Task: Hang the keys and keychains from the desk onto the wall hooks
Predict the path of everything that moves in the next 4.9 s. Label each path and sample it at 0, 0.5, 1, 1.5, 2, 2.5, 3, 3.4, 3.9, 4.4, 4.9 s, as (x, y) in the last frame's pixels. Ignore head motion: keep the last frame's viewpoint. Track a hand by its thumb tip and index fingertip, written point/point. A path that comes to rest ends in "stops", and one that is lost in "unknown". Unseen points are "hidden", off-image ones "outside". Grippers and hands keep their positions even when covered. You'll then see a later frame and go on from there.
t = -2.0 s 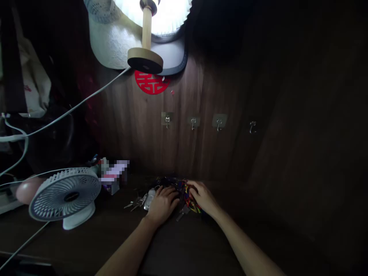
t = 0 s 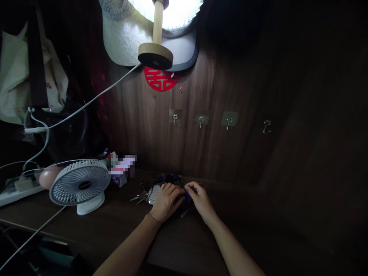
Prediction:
round blue key fob on a ring: (187, 196) (182, 196) (192, 166) (201, 140) (200, 134) stops
keys with multicolored braided cord: (195, 199) (195, 199) (195, 199) (195, 199) (195, 199) (195, 199) (195, 199) (200, 204) (206, 202) (210, 200) (210, 199)
left hand: (183, 197)/(185, 193) (178, 191)/(179, 191) (176, 189)/(178, 190) (173, 187)/(175, 187) (173, 185)/(175, 187) (173, 186)/(175, 187) (173, 187)/(175, 188) (178, 194)/(182, 190) (185, 203)/(186, 201) (179, 202)/(185, 203) (184, 206)/(194, 199)
right hand: (185, 186)/(185, 189) (184, 188)/(183, 190) (184, 188)/(183, 193) (204, 130)/(204, 133) (201, 127)/(202, 129) (202, 142)/(202, 144) (200, 182)/(198, 183) (202, 191)/(197, 192) (217, 191)/(212, 192) (223, 189)/(219, 191) (224, 188)/(220, 189)

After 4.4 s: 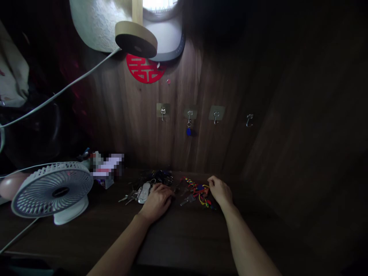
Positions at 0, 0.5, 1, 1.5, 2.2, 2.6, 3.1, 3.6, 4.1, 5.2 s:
blue fob keychain with metal clasp: hidden hidden hidden hidden hidden hidden hidden (170, 176) (171, 177) (163, 179)
blue-headed key with blue fob: hidden hidden (161, 199) (169, 203) (179, 210) stops
left hand: (170, 198)/(176, 198) (175, 202)/(184, 194) (149, 188)/(157, 183) (152, 188)/(159, 186) (171, 195)/(170, 193) (161, 186)/(160, 192) (158, 185)/(158, 190) (159, 185)/(161, 185) (167, 189)/(169, 184) (155, 175)/(156, 180)
right hand: (211, 181)/(207, 183) (212, 181)/(208, 181) (180, 190)/(172, 187) (178, 199)/(177, 206) (178, 189)/(177, 194) (176, 183)/(170, 177) (166, 174)/(165, 173) (171, 173)/(170, 176) (173, 175)/(174, 174) (167, 180)/(167, 173)

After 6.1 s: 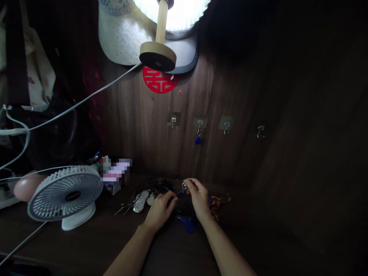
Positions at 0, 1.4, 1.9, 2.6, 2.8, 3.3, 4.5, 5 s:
blue fob keychain with metal clasp: (184, 190) (197, 140) stops
left hand: (176, 198)/(178, 201) (173, 195)/(176, 199) (173, 194)/(175, 199) (160, 188)/(162, 189) (152, 185)/(153, 182) (145, 184)/(146, 180) (166, 196)/(168, 197) (166, 187)/(165, 189)
right hand: (186, 180)/(184, 182) (200, 127)/(201, 128) (207, 142)/(208, 142) (190, 189)/(187, 190) (186, 194)/(182, 196) (178, 203)/(171, 200) (186, 196)/(180, 194) (183, 195)/(178, 195)

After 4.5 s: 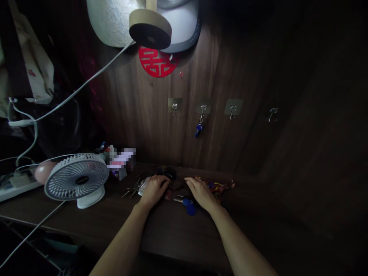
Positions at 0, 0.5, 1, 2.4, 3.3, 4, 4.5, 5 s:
keys with red rectangular tag: hidden (166, 180) (170, 183) (205, 196) (204, 139) (197, 137) (198, 141) (198, 144)
left hand: (168, 182)/(170, 183) (167, 173)/(167, 175) (168, 173)/(167, 175) (179, 188)/(180, 188) stops
right hand: (188, 182)/(183, 180) (185, 181)/(180, 181) (179, 185)/(176, 179) (204, 165)/(201, 167) (204, 116)/(206, 117) (203, 115)/(202, 117) (204, 125)/(203, 118) (201, 149)/(197, 145)

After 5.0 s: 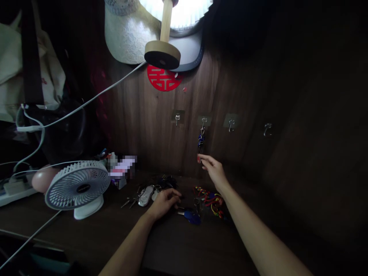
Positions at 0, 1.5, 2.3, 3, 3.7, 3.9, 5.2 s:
key ring with small red tag: hidden hidden (180, 202) (183, 193) (190, 192) (193, 190) (202, 149)
left hand: (179, 197)/(181, 197) (176, 202)/(181, 200) (175, 198)/(180, 196) (180, 192)/(180, 192) (174, 186)/(175, 189) stops
right hand: (202, 160)/(198, 156) (194, 195)/(186, 188) (186, 197)/(185, 197) (188, 186)/(187, 189) (189, 185)/(188, 188) (192, 181)/(191, 183) (205, 133)/(205, 135)

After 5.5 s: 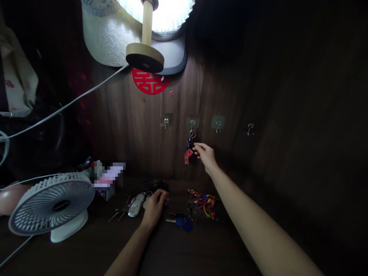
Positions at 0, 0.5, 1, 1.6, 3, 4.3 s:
blue-headed key with blue fob: (182, 222) (182, 222) (182, 222) (183, 222) (175, 205) (184, 196)
left hand: (166, 192)/(168, 197) (167, 193)/(168, 197) (178, 209)/(181, 209) (190, 234)/(188, 220) (171, 198)/(173, 191) (170, 196)/(172, 197)
right hand: (195, 145)/(194, 145) (193, 178)/(191, 178) (191, 194)/(188, 195) (188, 202)/(183, 202) (182, 201)/(181, 205) (188, 186)/(187, 191)

